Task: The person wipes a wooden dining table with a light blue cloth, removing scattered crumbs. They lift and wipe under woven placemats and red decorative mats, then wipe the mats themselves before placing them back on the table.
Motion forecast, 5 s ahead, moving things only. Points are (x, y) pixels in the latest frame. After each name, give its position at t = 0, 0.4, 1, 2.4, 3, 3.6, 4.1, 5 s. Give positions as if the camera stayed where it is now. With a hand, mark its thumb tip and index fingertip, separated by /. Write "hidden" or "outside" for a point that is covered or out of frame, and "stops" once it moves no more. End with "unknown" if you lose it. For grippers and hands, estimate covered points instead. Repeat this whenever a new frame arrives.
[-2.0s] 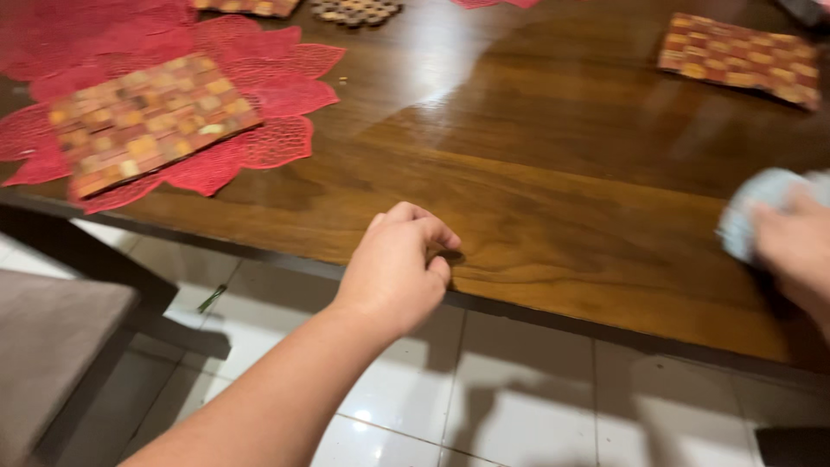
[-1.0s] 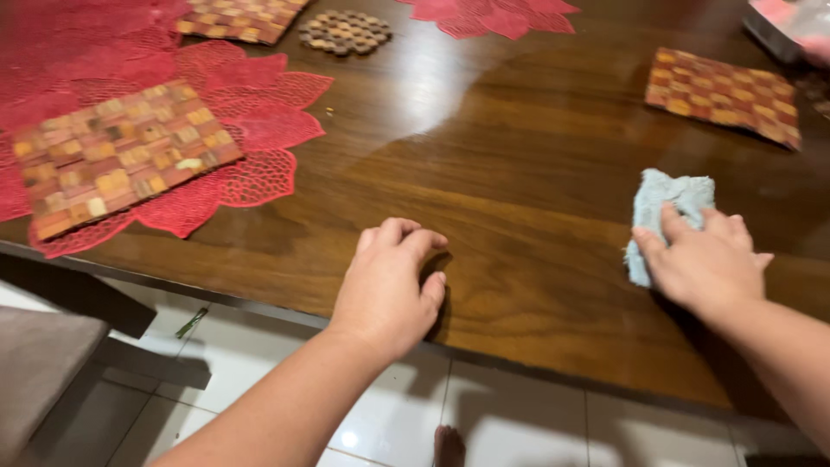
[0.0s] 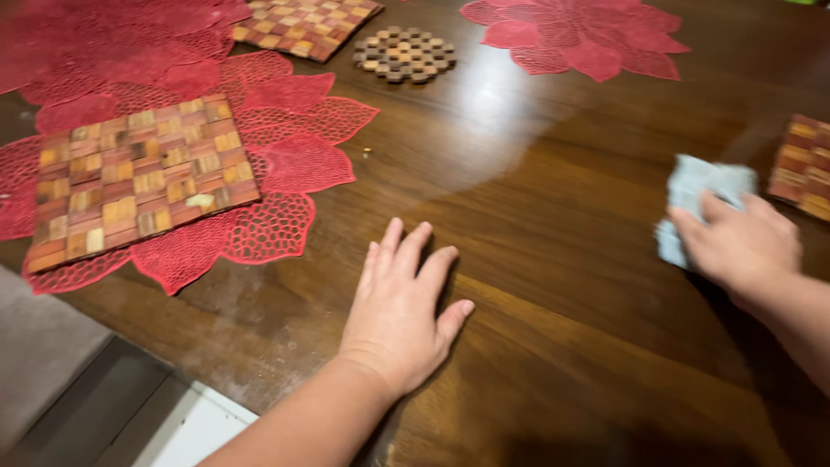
light blue cloth: (703, 205) (453, 255) (605, 113) (465, 130) (668, 190) (516, 252) outside (693, 461)
left hand: (467, 303)/(450, 243) (468, 298)/(441, 224) (484, 309)/(454, 228) (486, 312)/(460, 230) (479, 297)/(460, 224) (470, 294)/(450, 226) (452, 302)/(445, 240) (515, 448)/(530, 354)
right hand: (668, 213)/(697, 201) (474, 283)/(466, 244) (593, 136)/(608, 118) (463, 149)/(472, 116) (649, 210)/(664, 188) (546, 284)/(547, 260) outside outside/(714, 442)

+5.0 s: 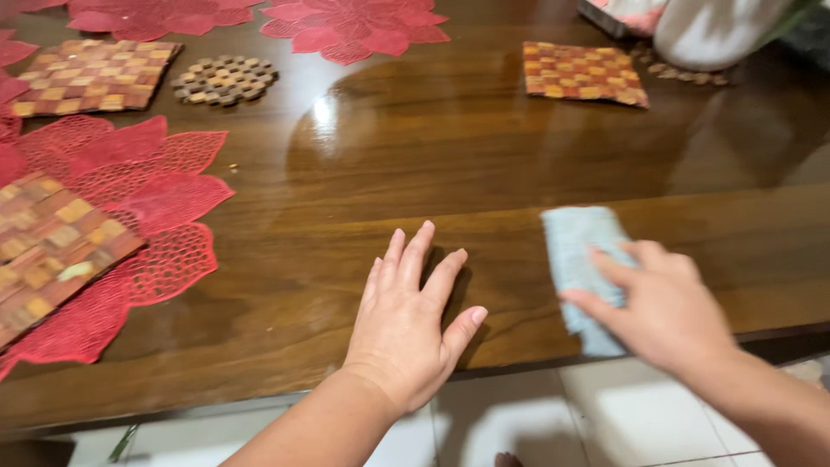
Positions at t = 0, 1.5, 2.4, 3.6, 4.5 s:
light blue cloth: (586, 272) (540, 182) (183, 417) (365, 119) (362, 120)
left hand: (479, 310)/(460, 246) (530, 254)/(486, 210) (152, 455)/(82, 397) (262, 249)/(220, 221) (226, 259)/(221, 225)
right hand: (572, 301)/(593, 256) (541, 194)/(534, 164) (200, 438)/(170, 399) (361, 126)/(358, 105) (357, 127)/(347, 107)

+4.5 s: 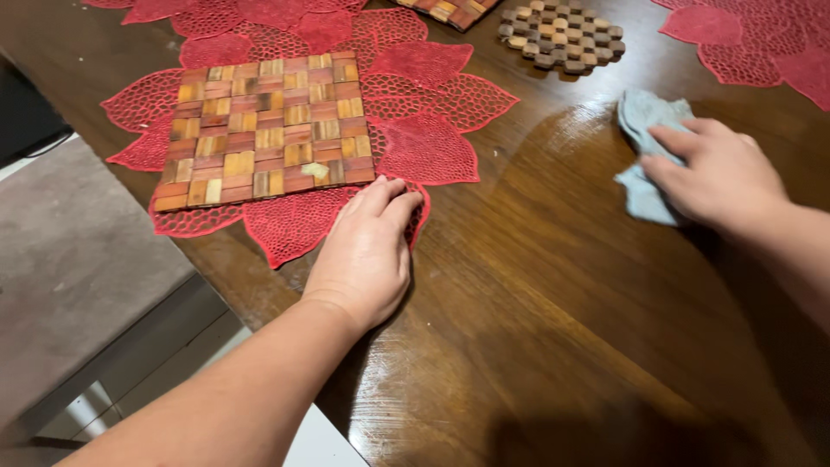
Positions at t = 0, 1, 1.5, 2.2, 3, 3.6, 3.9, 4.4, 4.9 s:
light blue cloth: (651, 156) (441, 260) (543, 269) (528, 367) (738, 354) (702, 270) (572, 368) (550, 276) (616, 213)
square woven wooden placemat: (268, 128) (265, 115) (261, 119) (277, 100) (634, 331) (643, 336) (661, 328) (667, 338) (658, 341)
left hand: (399, 232)/(417, 196) (236, 171)/(153, 157) (211, 178)/(163, 168) (284, 118)/(289, 75) (538, 363)/(503, 276) (572, 392)/(519, 294) (557, 391)/(516, 301) (564, 396)/(524, 308) (569, 395)/(530, 301)
right hand: (637, 163)/(645, 128) (452, 281)/(442, 237) (526, 295)/(530, 242) (562, 356)/(493, 286) (730, 343)/(716, 286) (700, 271)/(705, 237) (580, 390)/(560, 335) (568, 283)/(555, 246) (615, 226)/(615, 191)

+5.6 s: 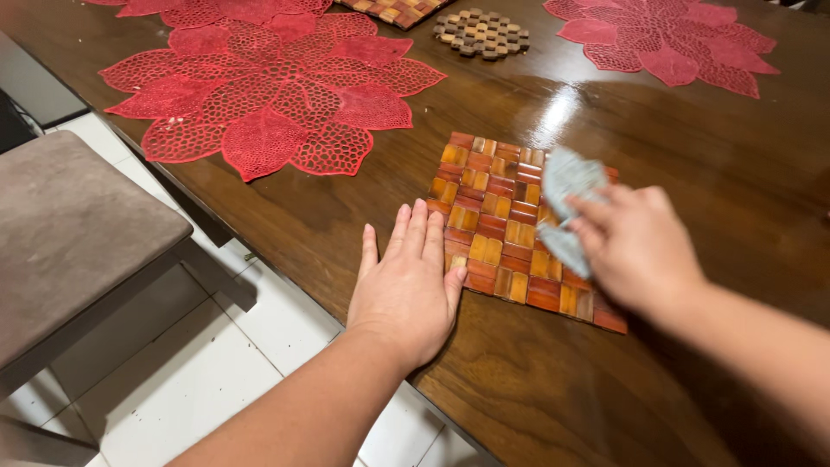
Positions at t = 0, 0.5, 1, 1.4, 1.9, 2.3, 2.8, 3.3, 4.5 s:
light blue cloth: (571, 208) (534, 269) (512, 274) (546, 188) (489, 171) (412, 184) (528, 132) (583, 171) (678, 302)
square woven wooden placemat: (525, 227) (524, 201) (529, 207) (524, 203) (515, 199) (514, 191) (514, 200) (516, 202) (520, 178)
left hand: (459, 266)/(433, 208) (457, 268)/(430, 212) (459, 279)/(452, 244) (467, 280)/(462, 243) (466, 277)/(463, 239) (461, 278)/(458, 245) (462, 276)/(461, 239) (461, 276)/(460, 243) (489, 227)/(497, 212)
right hand: (576, 229)/(571, 203) (583, 206)/(538, 191) (503, 310)/(482, 241) (557, 196)/(550, 163) (510, 186)/(500, 165) (440, 204)/(426, 182) (526, 159)/(522, 146) (583, 206)/(573, 182) (684, 248)/(647, 236)

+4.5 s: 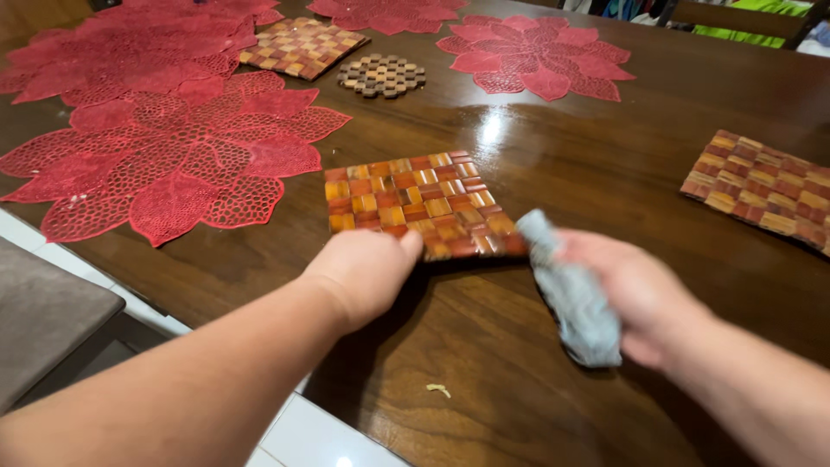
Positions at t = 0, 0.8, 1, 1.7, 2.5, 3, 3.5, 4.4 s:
light blue cloth: (573, 296) (441, 230) (343, 245) (336, 228) (357, 182) (350, 244) (559, 279) (423, 384)
square woven wooden placemat: (418, 208) (391, 249) (429, 252) (431, 256) (442, 268) (454, 270) (443, 265) (413, 121)
left hand: (397, 257)/(405, 242) (341, 255)/(342, 248) (343, 272)/(336, 259) (332, 273)/(330, 252) (331, 273)/(331, 257) (323, 263)/(334, 255) (350, 262)/(356, 260) (384, 98)/(392, 65)
right hand: (565, 247)/(539, 241) (419, 216)/(430, 224) (362, 297)/(340, 260) (368, 261)/(338, 228) (376, 211)/(358, 192) (353, 280)/(352, 259) (574, 321)/(561, 284) (473, 434)/(433, 402)

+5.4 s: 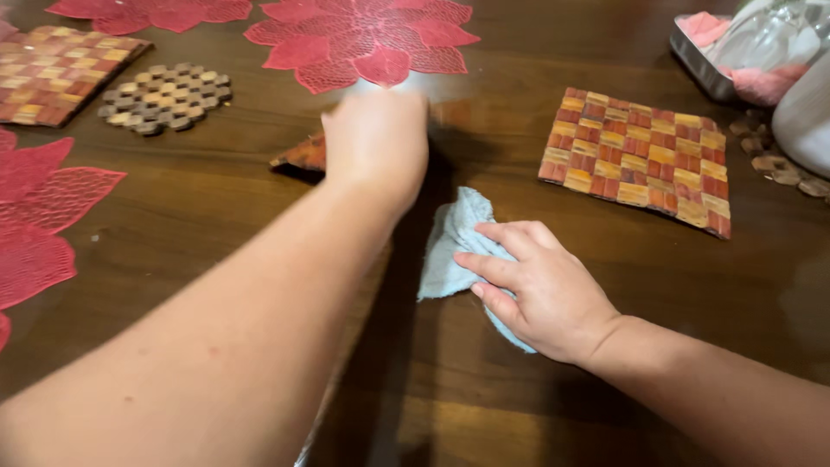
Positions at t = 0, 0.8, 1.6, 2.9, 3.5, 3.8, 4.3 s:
light blue cloth: (464, 257) (563, 190) (361, 337) (109, 373) outside outside (207, 217)
square woven wooden placemat: (363, 140) (407, 151) (409, 126) (409, 126) (409, 126) (409, 126) hidden
square woven wooden placemat: (638, 158) (651, 153) (604, 168) hidden hidden hidden hidden
left hand: (397, 116)/(399, 117) (444, 204)/(460, 188) (312, 287)/(305, 225) outside outside outside outside
right hand: (482, 294)/(462, 261) (579, 205)/(586, 173) (406, 405)/(371, 325) (130, 394)/(111, 354) outside outside (177, 191)/(193, 188)

